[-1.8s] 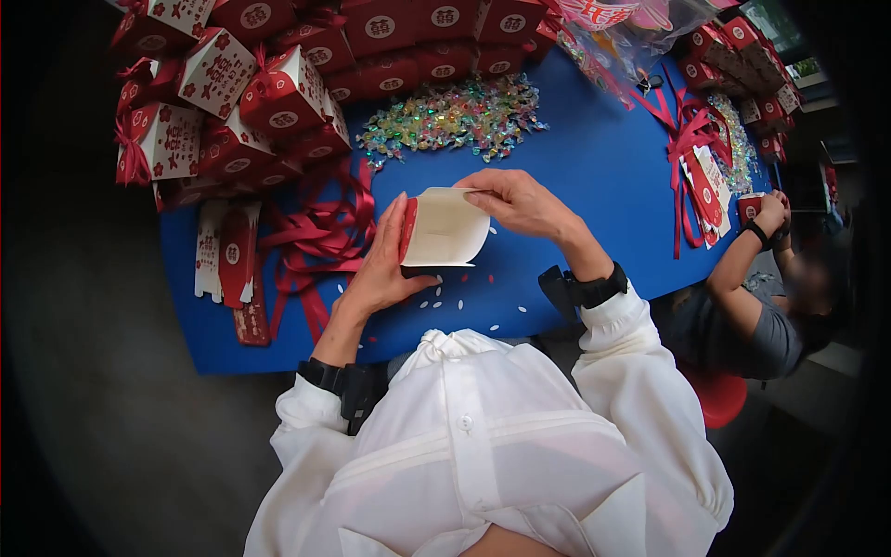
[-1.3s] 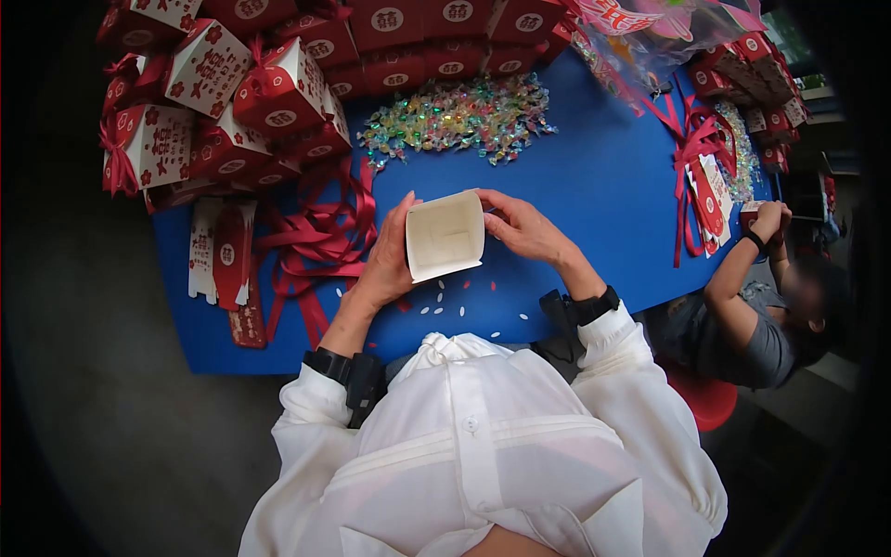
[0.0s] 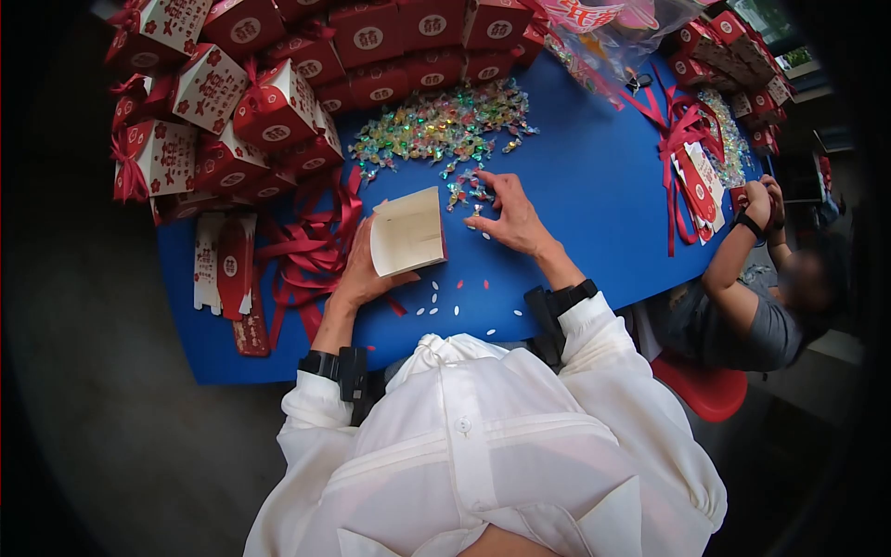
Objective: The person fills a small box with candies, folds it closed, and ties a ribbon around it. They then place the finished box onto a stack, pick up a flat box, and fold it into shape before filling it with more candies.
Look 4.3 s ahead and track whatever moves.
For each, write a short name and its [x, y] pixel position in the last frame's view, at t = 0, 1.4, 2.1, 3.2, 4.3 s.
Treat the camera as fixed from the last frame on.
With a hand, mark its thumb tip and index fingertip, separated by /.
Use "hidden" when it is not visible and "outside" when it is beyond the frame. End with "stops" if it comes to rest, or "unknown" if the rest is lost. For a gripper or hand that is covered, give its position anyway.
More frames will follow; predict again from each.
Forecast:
handful of shiny wrapped candies: [466, 191] [412, 242] [413, 239] hidden hidden
right hand: [480, 216]/[484, 171] [428, 211]/[420, 193] [454, 204]/[454, 186] [471, 182]/[479, 139] [409, 232]/[406, 222]

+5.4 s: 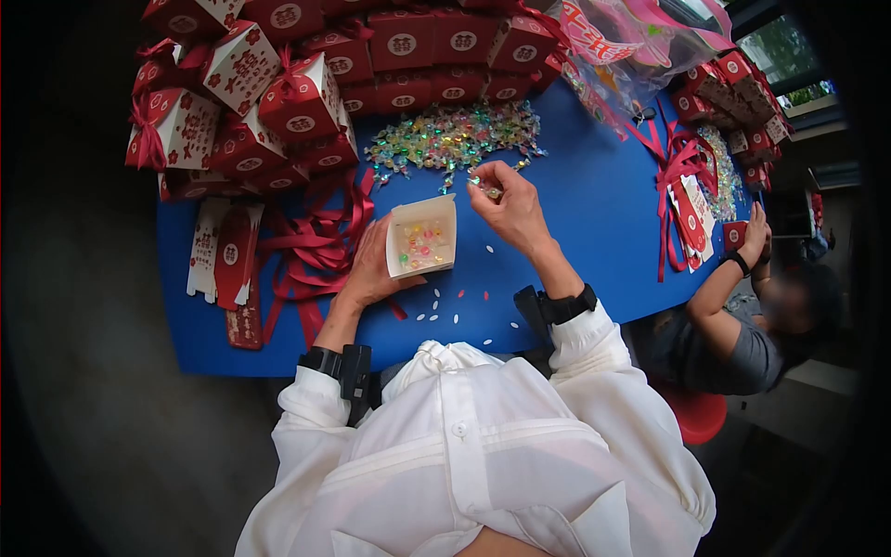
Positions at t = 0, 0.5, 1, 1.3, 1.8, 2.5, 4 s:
handful of shiny wrapped candies: hidden hidden hidden [464, 175] [489, 187] [415, 246] hidden
right hand: [472, 195]/[480, 182] [465, 164]/[472, 146] [448, 184]/[464, 160] [462, 183]/[466, 169] [483, 189]/[484, 181] [431, 238]/[417, 218] [496, 175]/[493, 176]

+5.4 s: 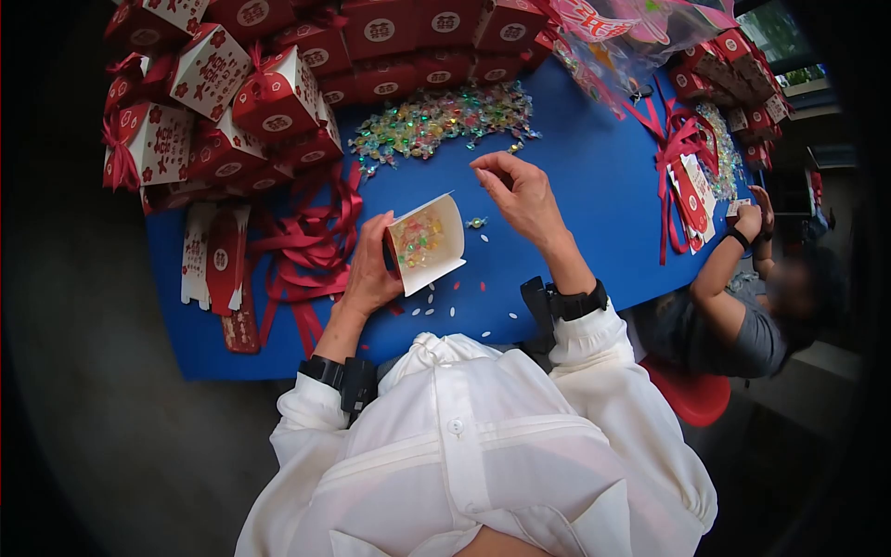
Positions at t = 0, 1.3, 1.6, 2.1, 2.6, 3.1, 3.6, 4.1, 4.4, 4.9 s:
small red and white gift box: [425, 244] [420, 239] [416, 237] [410, 235] [416, 235] [423, 246] [435, 248] [435, 258] [435, 259] [429, 247]
handful of shiny wrapped candies: hidden [496, 158] [433, 210] hidden hidden hidden hidden hidden hidden hidden
left hand: [425, 273]/[393, 213] [428, 279]/[386, 210] [429, 284]/[389, 207] [422, 289]/[378, 202] [422, 244]/[383, 202] [433, 283]/[416, 242] [453, 289]/[434, 246] [427, 243]/[418, 207] [426, 232]/[425, 212] [436, 220]/[436, 202]
right hand: [474, 192]/[472, 178] [497, 160]/[511, 148] [441, 213]/[450, 187] [434, 272]/[442, 175] [444, 246]/[434, 199] [444, 224]/[429, 186] [436, 220]/[426, 201] [448, 249]/[427, 212] [452, 248]/[432, 215] [448, 245]/[452, 199]

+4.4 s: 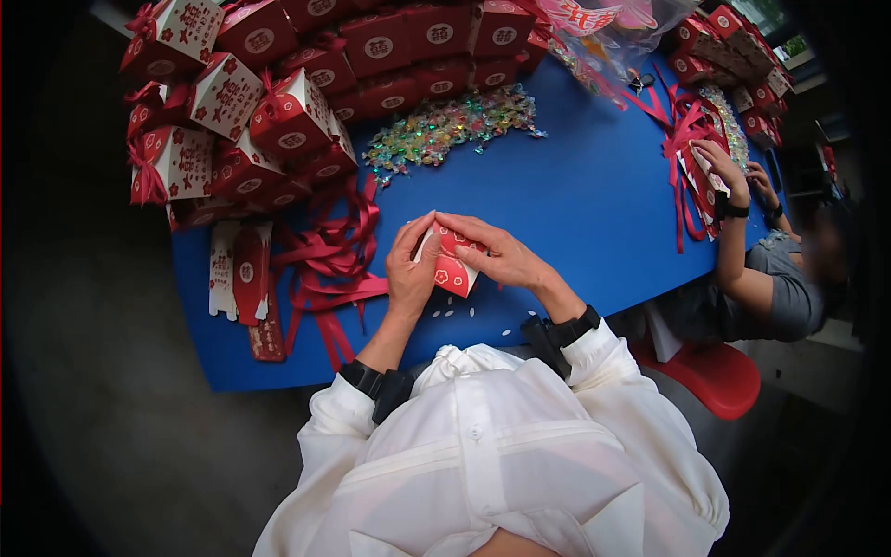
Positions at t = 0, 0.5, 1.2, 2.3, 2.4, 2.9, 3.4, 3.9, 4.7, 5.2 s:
small red and white gift box: [448, 259] [443, 248] [446, 236] stops
red satin ribbon: hidden hidden hidden [334, 221] [322, 218] [398, 257] [600, 228] [512, 264] [535, 239] [534, 239]
left hand: [439, 234]/[437, 214] [448, 222]/[447, 205] [424, 216]/[432, 206] [333, 225]/[329, 224] [321, 228]/[322, 227] [375, 264]/[381, 250] [403, 277]/[416, 258] [454, 234]/[454, 232] [447, 237]/[455, 226] [445, 235]/[454, 232]
right hand: [463, 247]/[443, 217] [461, 245]/[463, 201] [461, 245]/[470, 201] [504, 224]/[502, 201] [500, 225]/[495, 204] [538, 178]/[484, 183] [757, 165]/[740, 145] [468, 227]/[467, 230] [458, 235]/[463, 234] [456, 236]/[464, 235]

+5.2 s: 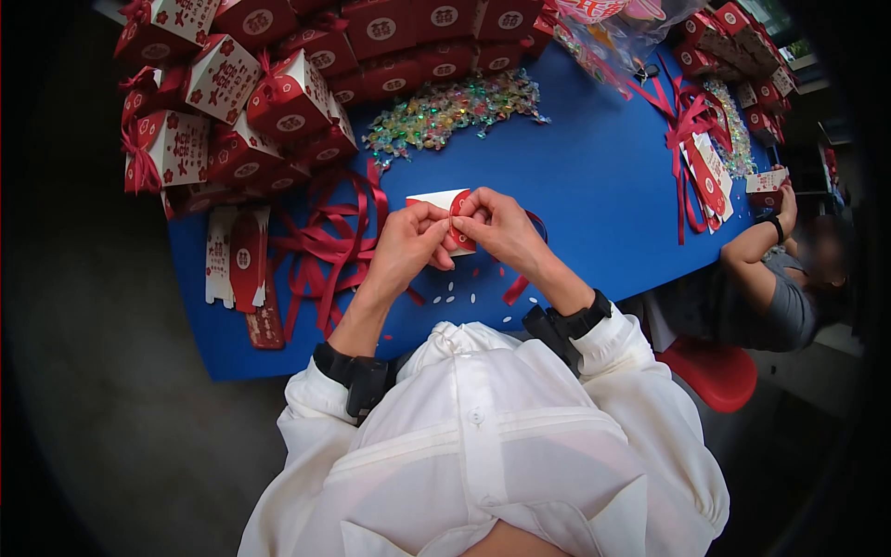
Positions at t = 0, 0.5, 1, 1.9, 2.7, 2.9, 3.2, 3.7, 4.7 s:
red satin ribbon: [537, 226] [536, 224] [473, 233] [471, 239] [534, 219] [533, 218] [534, 218] [527, 275] [524, 202]
right hand: [459, 221]/[467, 221] [463, 219]/[462, 203] [465, 213]/[464, 193] [468, 217]/[467, 218] [459, 222]/[461, 217] [460, 222]/[465, 210] [462, 218]/[463, 195] [464, 221]/[454, 197] [459, 223]/[451, 196]

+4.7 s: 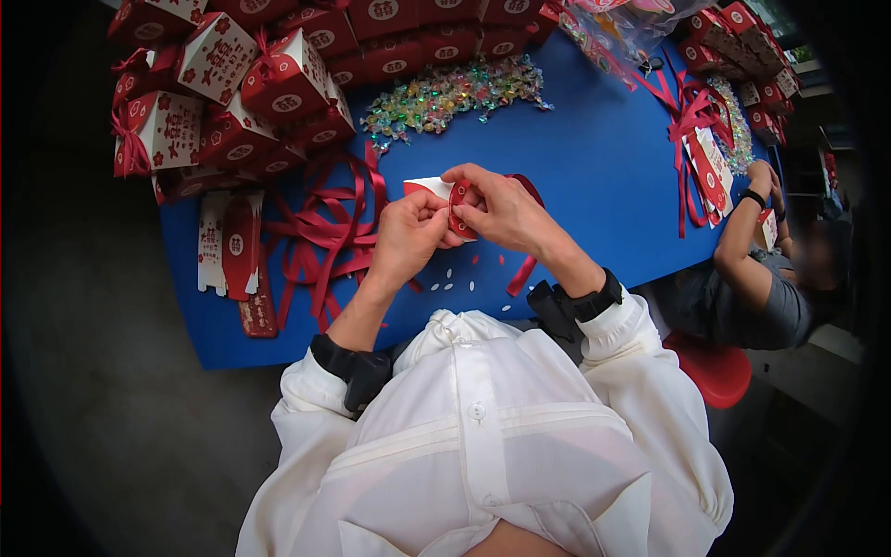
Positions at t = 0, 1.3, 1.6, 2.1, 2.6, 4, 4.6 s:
small red and white gift box: [440, 209] [432, 218] [430, 225] [426, 224] [423, 231] [428, 242] [452, 238]
red satin ribbon: [528, 188] [537, 267] [540, 293] [528, 234] [522, 230] [516, 225] [453, 236]
left hand: [449, 208]/[457, 210] [390, 202]/[398, 193] [406, 211]/[400, 191] [394, 222]/[396, 202] [399, 228]/[401, 198] [396, 233]/[402, 238] [366, 226]/[379, 227]
right hand: [461, 208]/[452, 180] [441, 220]/[438, 184] [434, 211]/[429, 214] [433, 203]/[431, 204] [410, 216]/[414, 210] [412, 250]/[406, 211] [435, 262]/[431, 214]

